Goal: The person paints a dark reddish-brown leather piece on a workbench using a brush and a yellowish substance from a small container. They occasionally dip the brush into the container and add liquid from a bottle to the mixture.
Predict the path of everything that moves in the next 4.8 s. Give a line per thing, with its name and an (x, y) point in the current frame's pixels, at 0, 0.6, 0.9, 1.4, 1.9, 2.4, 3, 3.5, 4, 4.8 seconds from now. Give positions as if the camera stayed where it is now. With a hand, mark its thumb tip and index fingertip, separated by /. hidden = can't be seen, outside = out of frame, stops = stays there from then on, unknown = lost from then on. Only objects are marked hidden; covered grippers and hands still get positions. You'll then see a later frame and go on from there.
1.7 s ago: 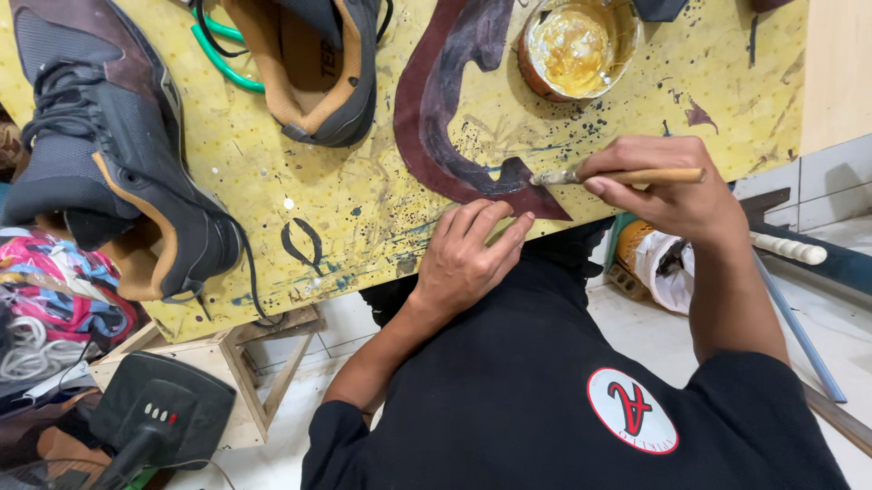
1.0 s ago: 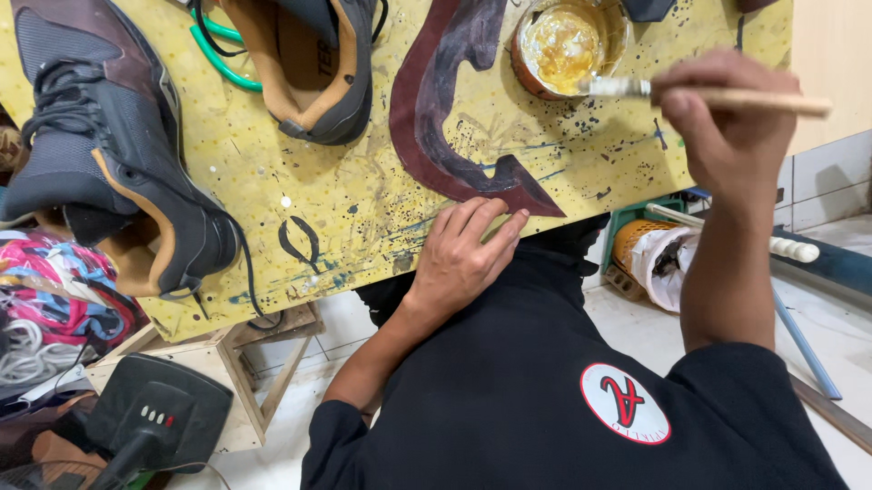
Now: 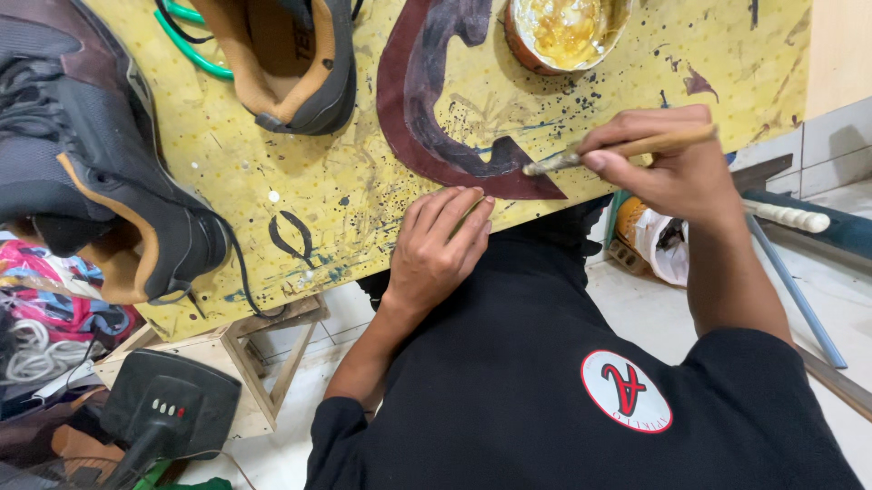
wooden-handled brush: (621, 150) (645, 161) (645, 162) (613, 154) (702, 32) (743, 5) (603, 154) (606, 134) (622, 144) (693, 47)
left hand: (488, 213)/(489, 202) (487, 213)/(490, 201) (486, 215)/(490, 202) (485, 215)/(488, 201) (484, 225)/(486, 208) (448, 206)/(449, 191) (446, 202)/(449, 187) (446, 201)/(450, 187) (446, 201)/(449, 189) (449, 208)/(448, 188)
right hand: (585, 154)/(581, 151) (602, 162)/(602, 170) (602, 160)/(604, 171) (578, 165)/(574, 157) (664, 17)/(657, 21) outside/(719, 3) (565, 157)/(561, 162) (571, 149)/(564, 151) (584, 149)/(581, 160) (638, 37)/(629, 45)

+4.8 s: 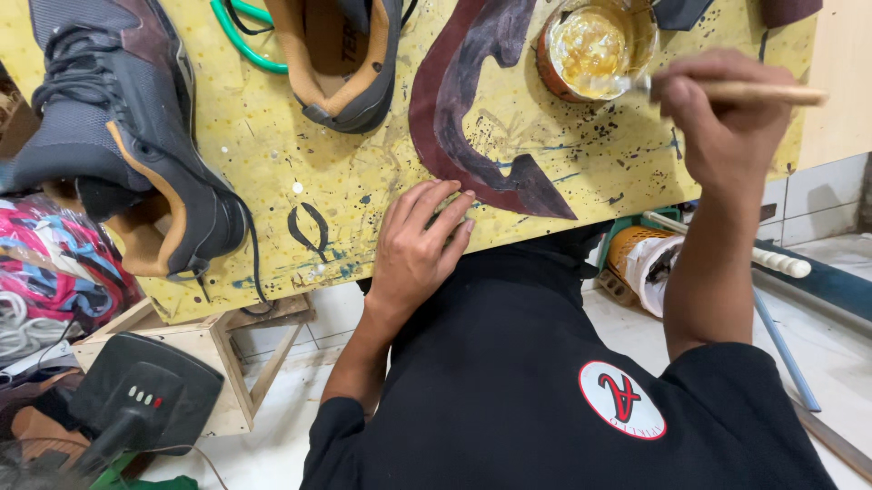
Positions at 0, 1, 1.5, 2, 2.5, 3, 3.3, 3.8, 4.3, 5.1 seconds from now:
wooden-handled brush: (708, 90) (575, 163) (608, 159) (572, 164) (697, 62) (731, 53) (557, 117) (526, 132) (548, 150) (691, 61)
left hand: (468, 215)/(470, 196) (443, 195)/(446, 178) (442, 196)/(446, 179) (443, 195)/(446, 178) (444, 198)/(444, 180) (435, 195)/(431, 170) (438, 189)/(425, 157) (438, 188)/(422, 154) (438, 189)/(422, 155) (443, 197)/(440, 177)
right hand: (659, 76)/(650, 83) (546, 174)/(545, 171) (568, 173)/(567, 177) (548, 184)/(540, 175) (654, 52)/(647, 58) (756, 25)/(739, 54) (524, 119)/(523, 115) (495, 149)/(495, 141) (518, 168)/(519, 170) (655, 50)/(648, 49)

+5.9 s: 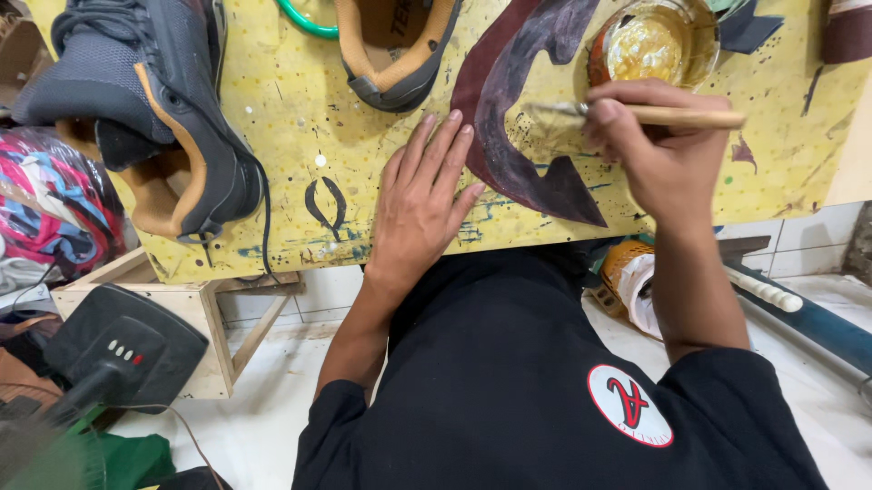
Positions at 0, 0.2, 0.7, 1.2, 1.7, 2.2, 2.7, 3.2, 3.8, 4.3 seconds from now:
wooden-handled brush: (635, 114) (597, 112) (613, 86) (600, 109) (613, 110) (754, 77) (791, 77) (635, 90) (567, 106) (570, 143)
left hand: (484, 180)/(471, 128) (482, 178)/(469, 127) (482, 178)/(469, 127) (481, 177)/(468, 127) (480, 177)/(469, 127) (490, 175)/(464, 114) (480, 170)/(462, 114) (455, 153)/(453, 124) stops
right hand: (597, 98)/(592, 92) (560, 97)/(561, 95) (572, 72)/(572, 74) (560, 96)/(561, 98) (586, 88)/(581, 89) (718, 64)/(710, 57) (809, 59)/(786, 72) (624, 71)/(610, 71) (543, 108)/(537, 109) (549, 139)/(537, 142)

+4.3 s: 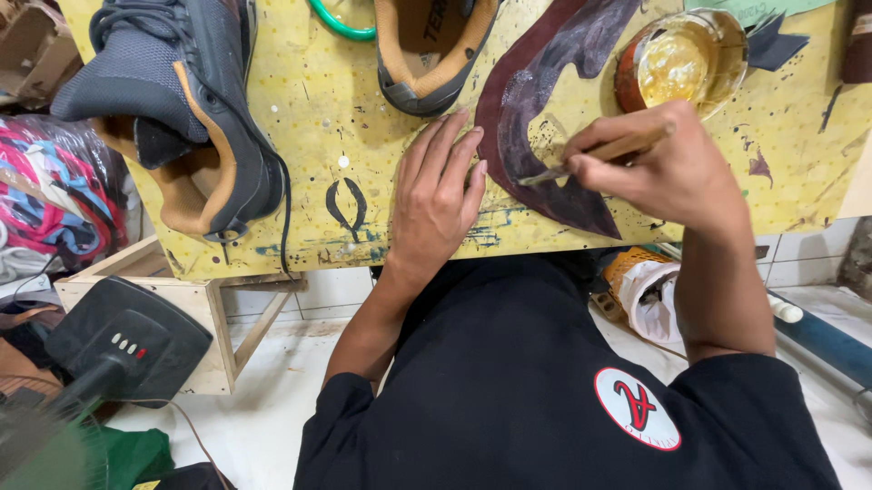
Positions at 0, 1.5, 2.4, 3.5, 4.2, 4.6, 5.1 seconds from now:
wooden-handled brush: (597, 155) (709, 140) (780, 182) (569, 72) (677, 68) (667, 203) (810, 179)
curved reddish-brown leather piece: (507, 109) (563, 155) (576, 109) (499, 174) (479, 152) (495, 148) (494, 130)
left hand: (477, 158)/(480, 132) (479, 163)/(496, 143) (570, 141)/(569, 115) (469, 260)/(466, 260) (514, 292)/(517, 237) (534, 299)/(551, 227) (533, 257)/(536, 215)
right hand: (575, 150)/(563, 152) (675, 132)/(664, 133) (794, 178)/(767, 158) (566, 107)/(559, 102) (612, 72)/(640, 25) (616, 222)/(626, 219) (802, 224)/(798, 195)

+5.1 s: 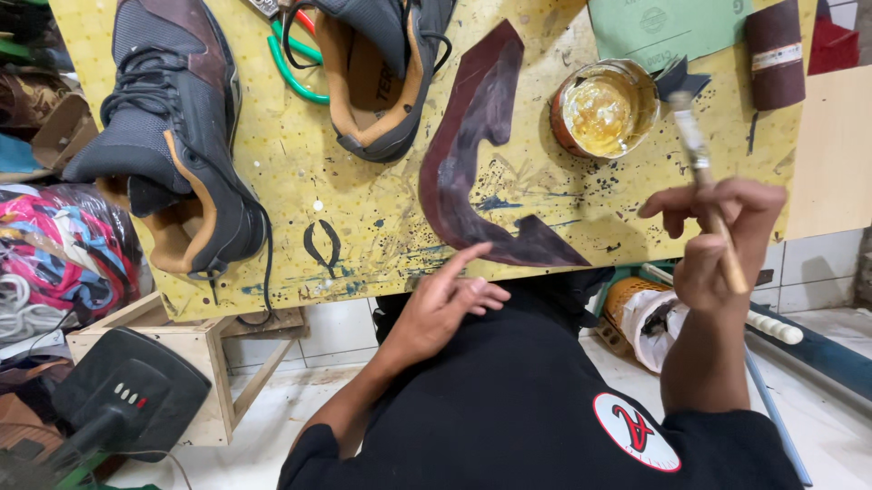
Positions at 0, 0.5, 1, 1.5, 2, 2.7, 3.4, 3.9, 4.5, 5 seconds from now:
wooden-handled brush: (708, 195) (700, 145) (740, 115) (664, 109) (584, 73) (568, 65) (528, 119) (556, 89) (553, 129) (699, 97)
left hand: (485, 283)/(493, 246) (441, 229)/(430, 190) (435, 239)/(426, 218) (434, 229)/(428, 202) stops
right hand: (705, 234)/(706, 210) (687, 131)/(667, 125) (740, 84)/(712, 98) (670, 94)/(646, 98) (557, 63)/(557, 57) (559, 57)/(552, 59) (522, 105)/(520, 106) (535, 82)/(532, 88) (545, 102)/(539, 109) (685, 86)/(671, 79)

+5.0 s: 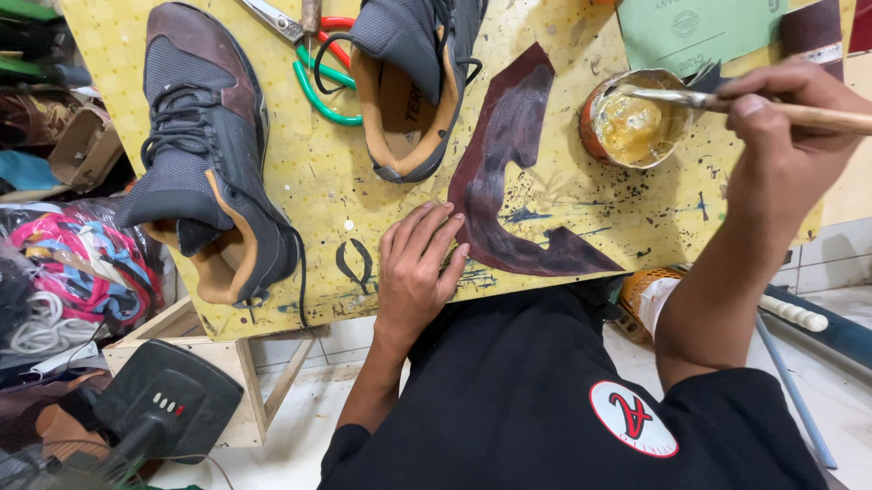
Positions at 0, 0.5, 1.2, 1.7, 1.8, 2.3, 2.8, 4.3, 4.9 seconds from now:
wooden-handled brush: (747, 108) (754, 142) (777, 137) (566, 162) (547, 164) (552, 174) (555, 144) (772, 142) (604, 149)
left hand: (464, 242)/(461, 219) (480, 240)/(465, 201) (477, 243)/(464, 201) (468, 241)/(457, 211) stops
right hand: (732, 97)/(716, 89) (738, 135)/(720, 130) (818, 123)/(800, 140) (548, 166)/(545, 151) (530, 171)/(525, 161) (537, 171)/(529, 167) (536, 154)/(528, 142) (769, 123)/(750, 140) (577, 137)/(575, 132)

